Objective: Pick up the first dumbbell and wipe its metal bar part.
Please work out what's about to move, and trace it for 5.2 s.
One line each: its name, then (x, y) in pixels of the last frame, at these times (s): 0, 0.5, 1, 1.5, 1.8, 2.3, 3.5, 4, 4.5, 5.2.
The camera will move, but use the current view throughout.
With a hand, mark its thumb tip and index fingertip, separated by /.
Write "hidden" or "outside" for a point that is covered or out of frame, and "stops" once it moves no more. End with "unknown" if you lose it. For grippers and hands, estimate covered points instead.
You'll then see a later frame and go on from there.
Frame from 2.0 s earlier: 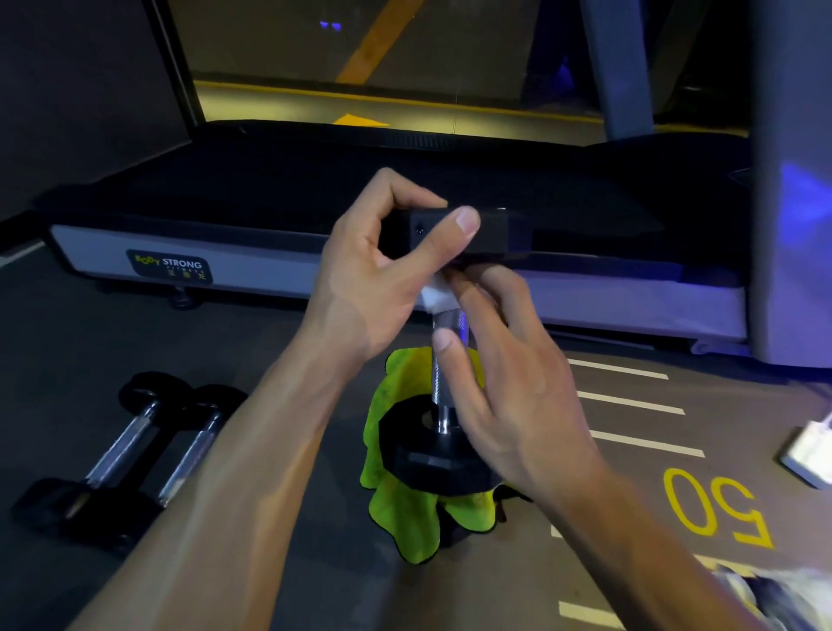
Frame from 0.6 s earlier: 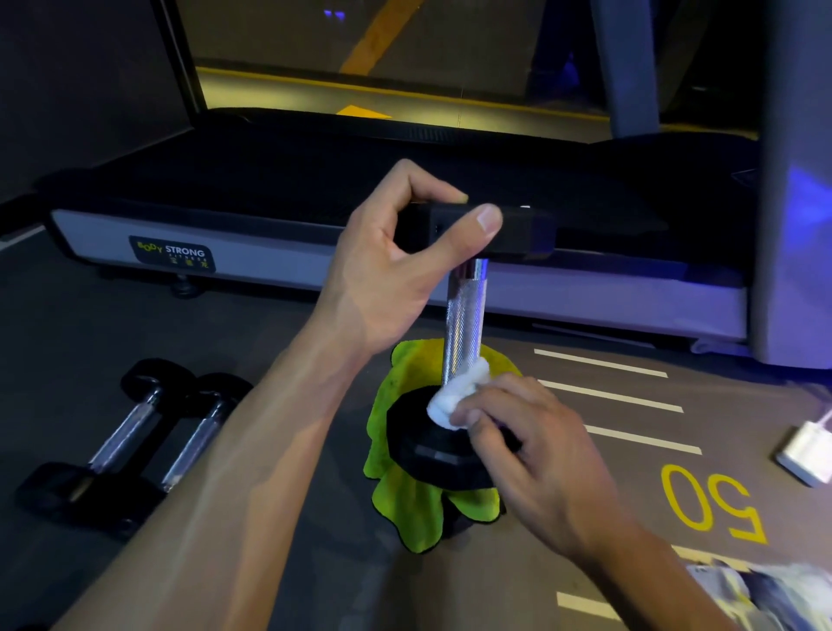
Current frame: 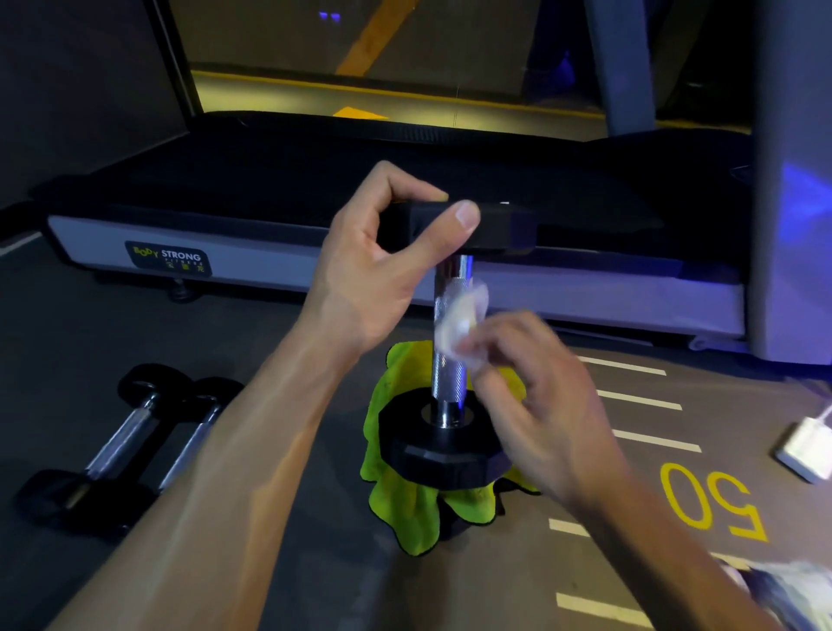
white wet wipe: (462, 323) (474, 395) (483, 386) (473, 376) (463, 355) (468, 279) (455, 277) (458, 325) (440, 390) (451, 403)
left hand: (467, 210)/(436, 213) (491, 219)/(463, 218) (479, 209)/(449, 214) (474, 206)/(444, 214) (471, 208)/(444, 215) (474, 207)/(448, 211) stops
right hand: (473, 366)/(458, 363) (485, 404)/(468, 429) (468, 413)/(474, 384) (471, 394)/(467, 374) (463, 356)/(448, 349) (481, 310)/(467, 280) (458, 322)/(444, 291) (454, 373)/(435, 325) (398, 411)/(410, 433) (478, 406)/(446, 424)

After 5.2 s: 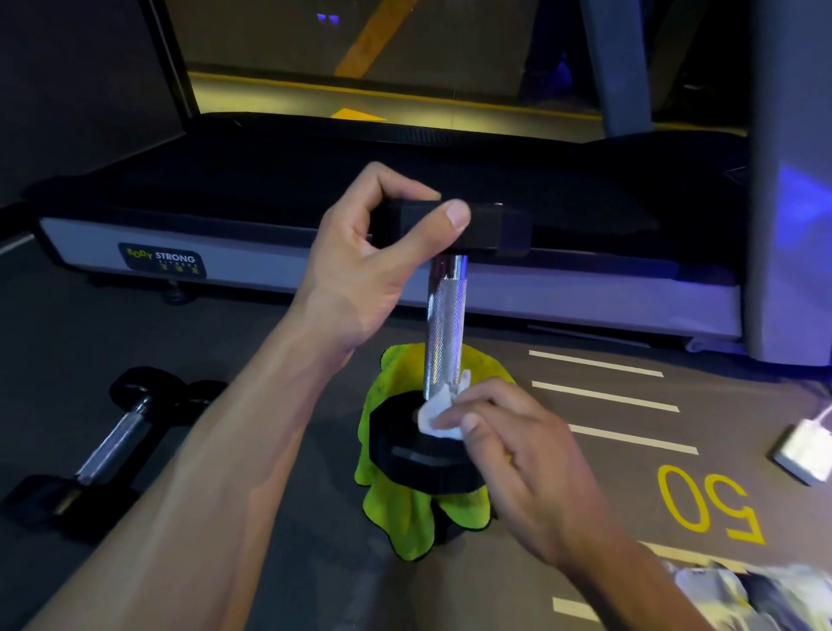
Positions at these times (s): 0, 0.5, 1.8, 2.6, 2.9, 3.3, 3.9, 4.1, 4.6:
black faceted dumbbell with chrome bar: (445, 334) (438, 338) (443, 338) (437, 344) (438, 351) (448, 333) (463, 339) (440, 337) (471, 334)
white wet wipe: (443, 409) (459, 286) (494, 364) (486, 380) (523, 369) (542, 362) (462, 290) (431, 307) (462, 288)
left hand: (459, 210)/(435, 210) (452, 208)/(432, 209) (456, 209)/(433, 212) (462, 206)/(433, 215) (463, 206)/(433, 214) (475, 197)/(445, 206) (470, 215)/(448, 211) (450, 208)/(427, 208) (487, 217)/(465, 209)
right hand: (470, 412)/(438, 430) (465, 336)/(448, 286) (498, 341)/(489, 333) (505, 364)/(500, 390) (537, 338)/(551, 366) (567, 315)/(564, 331) (499, 284)/(468, 276) (465, 290)/(455, 277) (457, 270)/(460, 273)

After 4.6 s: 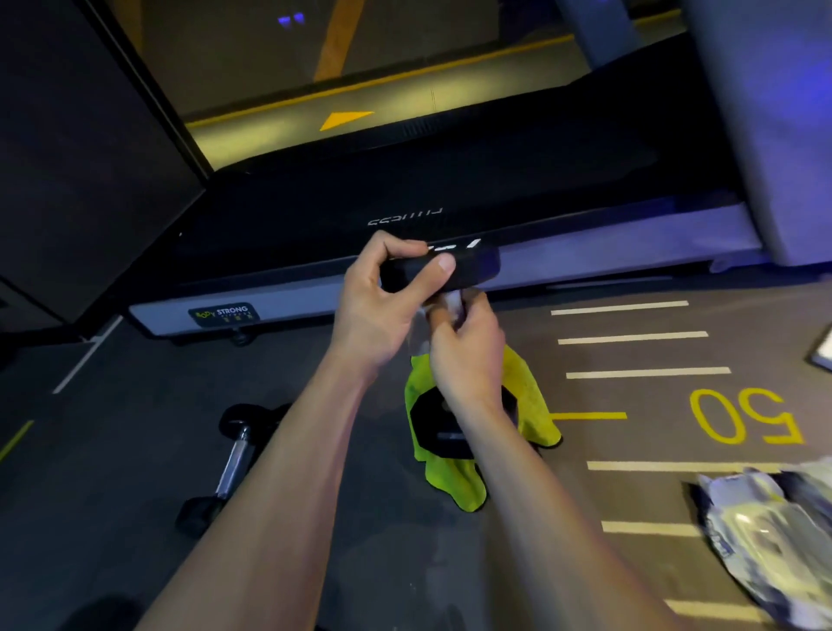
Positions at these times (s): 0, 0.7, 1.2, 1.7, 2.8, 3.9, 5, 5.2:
black faceted dumbbell with chrome bar: (450, 349) (460, 344) (455, 345) (449, 346) (436, 348) (433, 355) (437, 359) (438, 343)
white wet wipe: (442, 310) (445, 302) (446, 299) (440, 299) (429, 317) (457, 374) (470, 377) (466, 374)
left hand: (439, 263)/(425, 258) (452, 259)/(435, 256) (439, 263)/(421, 262) (427, 262)/(410, 261) (415, 261)/(400, 263) (442, 256)/(414, 266) (424, 274)/(396, 256) (445, 327)/(406, 300)
right hand: (434, 298)/(439, 298) (433, 301)/(445, 279) (441, 287)/(428, 288) (438, 286)/(421, 294) (436, 302)/(420, 323) (451, 389)/(452, 365) (455, 372)/(444, 387) (445, 368)/(452, 382)

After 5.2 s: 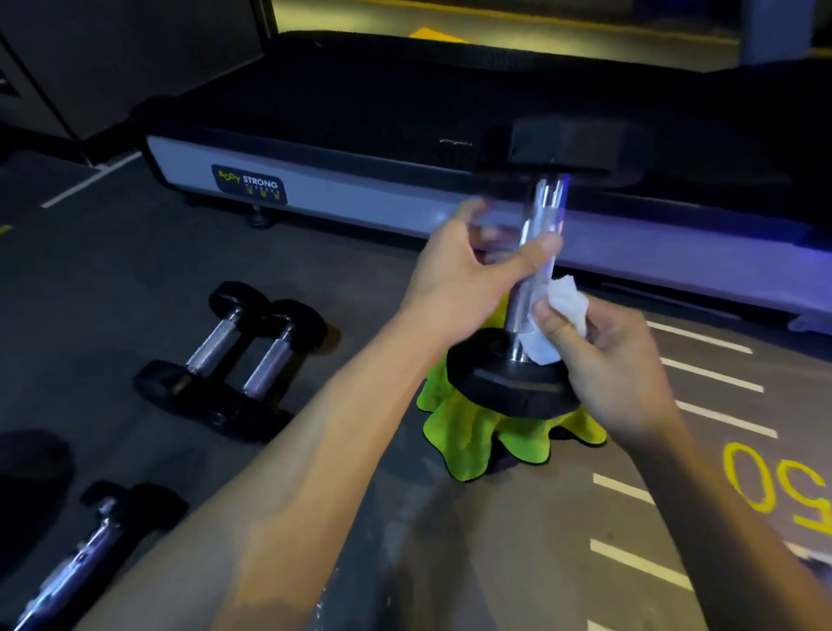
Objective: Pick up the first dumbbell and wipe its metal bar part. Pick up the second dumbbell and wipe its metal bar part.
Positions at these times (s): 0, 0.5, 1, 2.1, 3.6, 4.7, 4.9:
black faceted dumbbell with chrome bar: (533, 271) (494, 269) (312, 413) (329, 403) stops
black round dumbbell with chrome bar: (269, 367) (269, 367) (269, 367) (264, 374) (551, 267) (580, 266) (567, 266)
white wet wipe: (555, 320) (566, 329) (385, 485) (371, 457) (664, 484) (579, 351) (586, 342)
left hand: (561, 247)/(504, 206) (491, 255)/(500, 262) (329, 389)/(320, 403) (286, 347)/(273, 368) (572, 219)/(587, 234) (602, 186)/(636, 84) (588, 185)/(619, 70)
right hand: (535, 302)/(527, 327) (577, 309)/(559, 298) (389, 444)/(382, 475) (384, 441)/(373, 443) (669, 471)/(689, 466) (572, 366)/(555, 359) (581, 350)/(563, 341)

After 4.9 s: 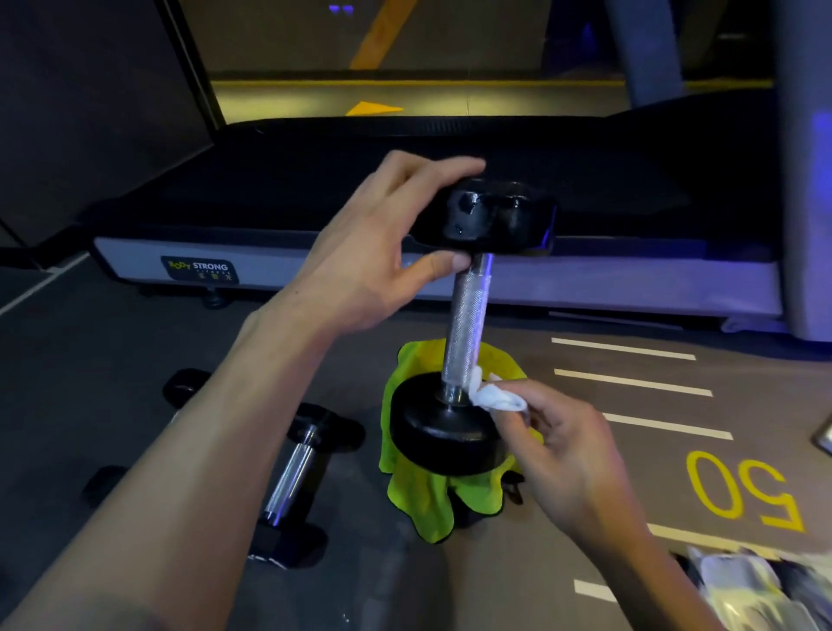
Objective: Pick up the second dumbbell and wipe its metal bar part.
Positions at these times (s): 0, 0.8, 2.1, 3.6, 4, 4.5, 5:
white wet wipe: (495, 394) (460, 383) (450, 330) (470, 297) (472, 301) (463, 295) (459, 382)
left hand: (462, 260)/(466, 167) (460, 269)/(453, 173) (458, 263)/(455, 169) (435, 191)/(457, 159) (438, 192)/(462, 162) (466, 205)/(466, 168) (498, 210)/(466, 174)
right hand: (493, 402)/(475, 397) (479, 385)/(470, 374) (472, 345)/(445, 323) (479, 358)/(454, 305) (458, 363)/(452, 312) (468, 326)/(460, 308) (385, 419)/(430, 412)

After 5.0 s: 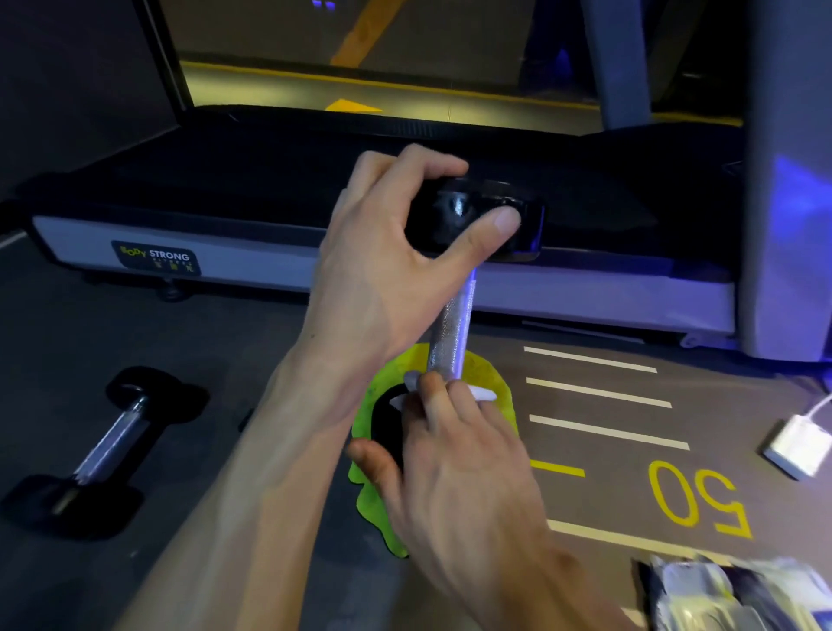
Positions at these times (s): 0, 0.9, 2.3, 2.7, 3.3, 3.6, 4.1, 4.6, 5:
black round dumbbell with chrome bar: (451, 330) (440, 336) (441, 333) (431, 336) (428, 338) (435, 341) (433, 339) (426, 348) (422, 350)
white wet wipe: (446, 390) (442, 306) (411, 403) (430, 399) (430, 330) (436, 364) (397, 408) (408, 424) (415, 424)
left hand: (505, 210)/(469, 171) (483, 214)/(445, 179) (478, 217)/(443, 178) (453, 217)/(422, 183) (462, 220)/(418, 180) (512, 255)/(437, 184) (481, 244)/(418, 180) (472, 257)/(413, 187) (465, 259)/(412, 186)
right hand: (366, 430)/(412, 422) (459, 346)/(441, 293) (426, 435)/(408, 416) (473, 385)/(424, 384) (444, 385)/(425, 331) (465, 386)/(433, 355) (408, 425)/(389, 417) (430, 424)/(390, 433) (442, 428)/(395, 423)

